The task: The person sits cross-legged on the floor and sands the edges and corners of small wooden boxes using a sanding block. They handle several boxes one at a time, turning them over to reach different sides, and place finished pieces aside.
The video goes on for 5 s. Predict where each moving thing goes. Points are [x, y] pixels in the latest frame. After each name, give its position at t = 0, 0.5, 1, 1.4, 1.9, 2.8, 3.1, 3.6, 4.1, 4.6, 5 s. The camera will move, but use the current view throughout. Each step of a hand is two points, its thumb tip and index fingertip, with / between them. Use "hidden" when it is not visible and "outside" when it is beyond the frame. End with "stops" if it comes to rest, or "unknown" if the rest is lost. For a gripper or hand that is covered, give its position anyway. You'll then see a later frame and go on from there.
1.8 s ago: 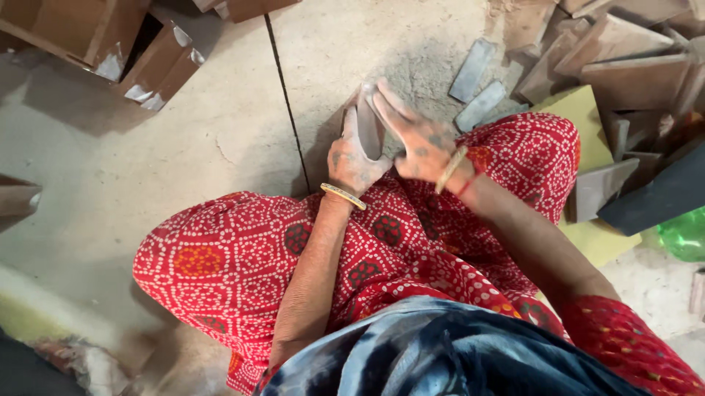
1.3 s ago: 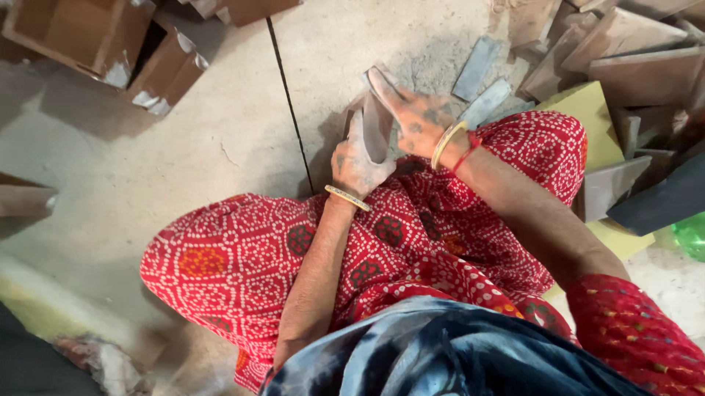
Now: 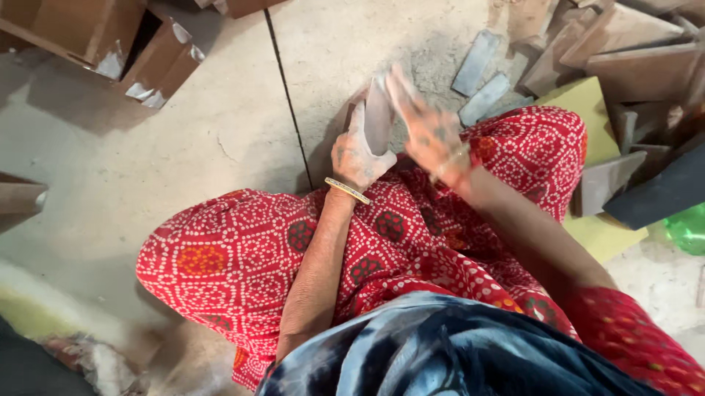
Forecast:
dusty sanded wooden box: [373, 114] [370, 120] [363, 121] [358, 114] [362, 124] [366, 110] [366, 116] [371, 119] [362, 115] [372, 114] [375, 113]
grey-blue sanding block: [387, 85] [377, 92] [375, 90] [387, 113] [382, 106] [409, 93] [350, 124] [358, 120] [414, 105] [361, 121] [382, 104]
left hand: [390, 152]/[358, 97] [388, 150]/[356, 94] [382, 153]/[347, 101] [363, 145]/[339, 114] [359, 142]/[343, 117] [357, 143]/[338, 111] [344, 144]/[329, 125] [344, 128]/[337, 120] [332, 129]/[323, 116] [350, 133]/[337, 112] [351, 132]/[338, 111]
right hand: [416, 128]/[388, 79] [417, 116]/[378, 82] [396, 138]/[367, 101] [392, 152]/[385, 108] [395, 150]/[377, 105] [404, 130]/[418, 83] [374, 159]/[355, 119] [387, 155]/[374, 110] [412, 129]/[407, 95] [378, 154]/[372, 112] [400, 145]/[391, 90]

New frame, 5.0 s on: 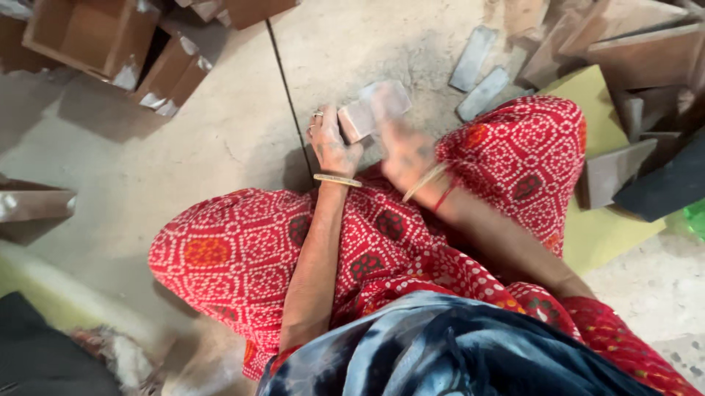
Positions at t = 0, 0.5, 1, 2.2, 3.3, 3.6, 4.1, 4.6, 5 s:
dusty sanded wooden box: [373, 111] [366, 111] [369, 117] [343, 125] [220, 360] [199, 309] [170, 284] stops
grey-blue sanding block: [377, 101] [403, 87] [395, 96] [416, 101] [410, 70] [410, 78] [403, 87] [401, 100] [400, 110]
left hand: [351, 131]/[337, 110] [361, 137]/[335, 107] [346, 124]/[341, 110] [332, 129]/[303, 107] [241, 347]/[237, 366] [221, 305]/[204, 315] [275, 247]/[254, 231] [341, 293]/[339, 278] [226, 293]/[223, 290]
right hand: [397, 141]/[383, 86] [399, 118]/[405, 76] [401, 144]/[391, 87] [413, 120]/[420, 87] [408, 88]/[411, 76] [407, 93]/[403, 69] [409, 103]/[405, 87] [402, 113]/[396, 95] [403, 123]/[395, 104]

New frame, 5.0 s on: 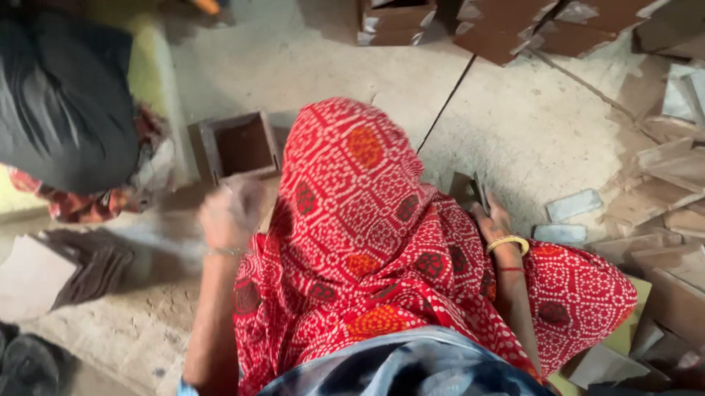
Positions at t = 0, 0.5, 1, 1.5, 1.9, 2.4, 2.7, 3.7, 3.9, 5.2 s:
brown wooden box with white putty corners: [397, 13] outside [409, 60] [455, 148] [450, 157] [449, 151] [453, 151] [450, 151] [440, 151] [439, 153]
grey-blue sanding block: [481, 195] [473, 194] [469, 190] [501, 178] [494, 183] [477, 167] [479, 162] [467, 148] [466, 122] [461, 125]
left hand: [252, 194]/[252, 189] [383, 5]/outside [371, 14]/[363, 41] [437, 95]/[437, 107] [451, 112]/[451, 112] [459, 106]/[456, 109] [449, 106]/[449, 110] [451, 115]/[457, 113] [444, 123]/[454, 118] [449, 120]/[452, 119]
right hand: [477, 205]/[481, 188] [466, 204]/[473, 189] [462, 198]/[474, 181] [486, 196]/[512, 171] [483, 207]/[500, 182] [458, 193]/[480, 166] [470, 188]/[483, 163] [458, 174]/[471, 143] [460, 167]/[474, 136] [458, 167]/[469, 134]

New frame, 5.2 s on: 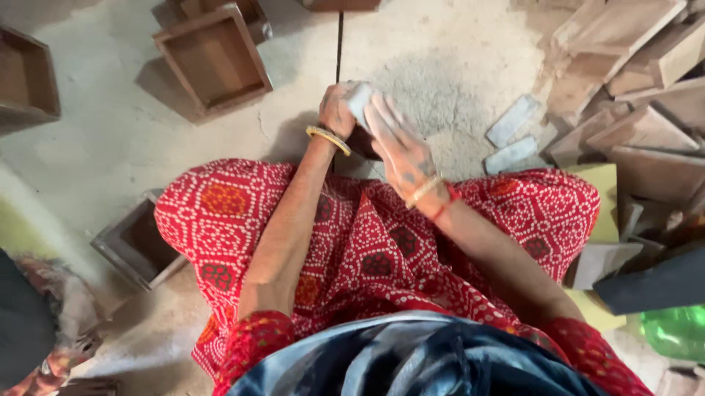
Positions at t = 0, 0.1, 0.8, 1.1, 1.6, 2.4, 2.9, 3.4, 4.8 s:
brown wooden box with white putty corners: [366, 125] [371, 122] [366, 125] [385, 122] [395, 121] [386, 115] stops
grey-blue sanding block: [361, 103] [376, 121] [357, 97] [434, 136] [390, 107] [361, 115] [366, 112] [390, 98] [416, 105]
left hand: [357, 88]/[361, 84] [359, 86]/[364, 87] [356, 91]/[360, 80] [356, 78]/[359, 83] [356, 90]/[359, 98] [349, 92]/[354, 101] [350, 96]/[353, 98] [347, 96]/[351, 108] [349, 92]/[355, 106]
right hand: [381, 146]/[373, 110] [382, 145]/[375, 111] [379, 137]/[374, 103] [446, 159]/[447, 131] [389, 151]/[387, 115] [378, 143]/[370, 114] [386, 145]/[380, 116] [390, 145]/[382, 110] [414, 138]/[411, 106]

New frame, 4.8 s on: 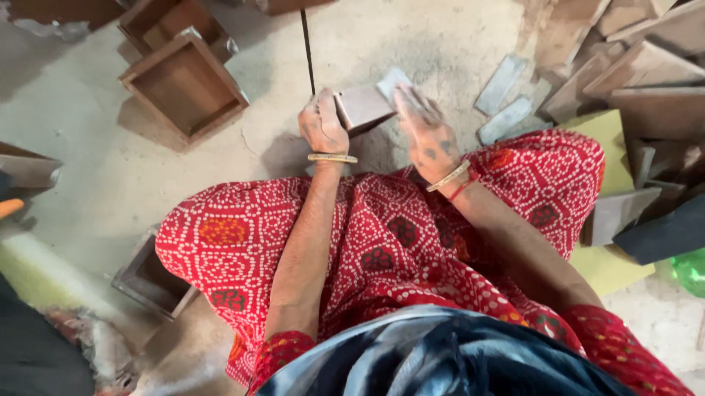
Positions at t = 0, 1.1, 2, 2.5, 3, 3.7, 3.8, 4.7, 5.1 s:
brown wooden box with white putty corners: [367, 108] [360, 111] [370, 114] [375, 117] [378, 118] [357, 118] [363, 113] [375, 112] [375, 116]
grey-blue sanding block: [395, 88] [376, 83] [368, 115] [379, 104] [385, 71] [370, 101] [368, 117] [383, 81] [383, 83]
left hand: [325, 89]/[336, 101] [318, 97]/[329, 104] [336, 118]/[351, 118] [357, 122]/[362, 125] [360, 121]/[365, 124] [346, 118]/[354, 122] [347, 116]/[354, 122] [363, 121]/[366, 123] [364, 122]/[367, 125]
right hand: [401, 122]/[391, 91] [386, 137]/[367, 100] [387, 160]/[370, 129] [401, 141]/[382, 104] [414, 110]/[403, 80] [388, 156]/[374, 106] [390, 162]/[378, 111] [407, 135]/[384, 89] [409, 133]/[384, 86]

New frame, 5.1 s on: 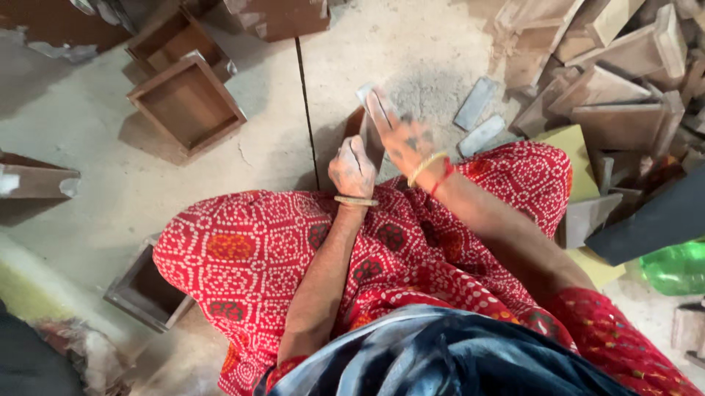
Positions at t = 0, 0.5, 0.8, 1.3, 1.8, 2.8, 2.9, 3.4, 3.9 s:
grey-blue sanding block: [372, 100] [370, 114] [379, 85] [375, 103] [376, 122] [390, 138] [391, 141] [374, 114] [383, 103]
left hand: [356, 135]/[358, 139] [353, 134]/[355, 137] [346, 130]/[351, 140] [348, 128]/[353, 136] [351, 125]/[350, 122] [378, 131]/[353, 117] [378, 130]/[352, 117] [392, 165]/[355, 125] [397, 163]/[363, 132]
right hand: [397, 145]/[374, 102] [392, 142]/[369, 108] [405, 118]/[377, 77] [399, 149]/[377, 106] [400, 174]/[378, 130] [383, 167]/[388, 134] [392, 164]/[392, 129] [403, 152]/[378, 116] [397, 127]/[383, 91]

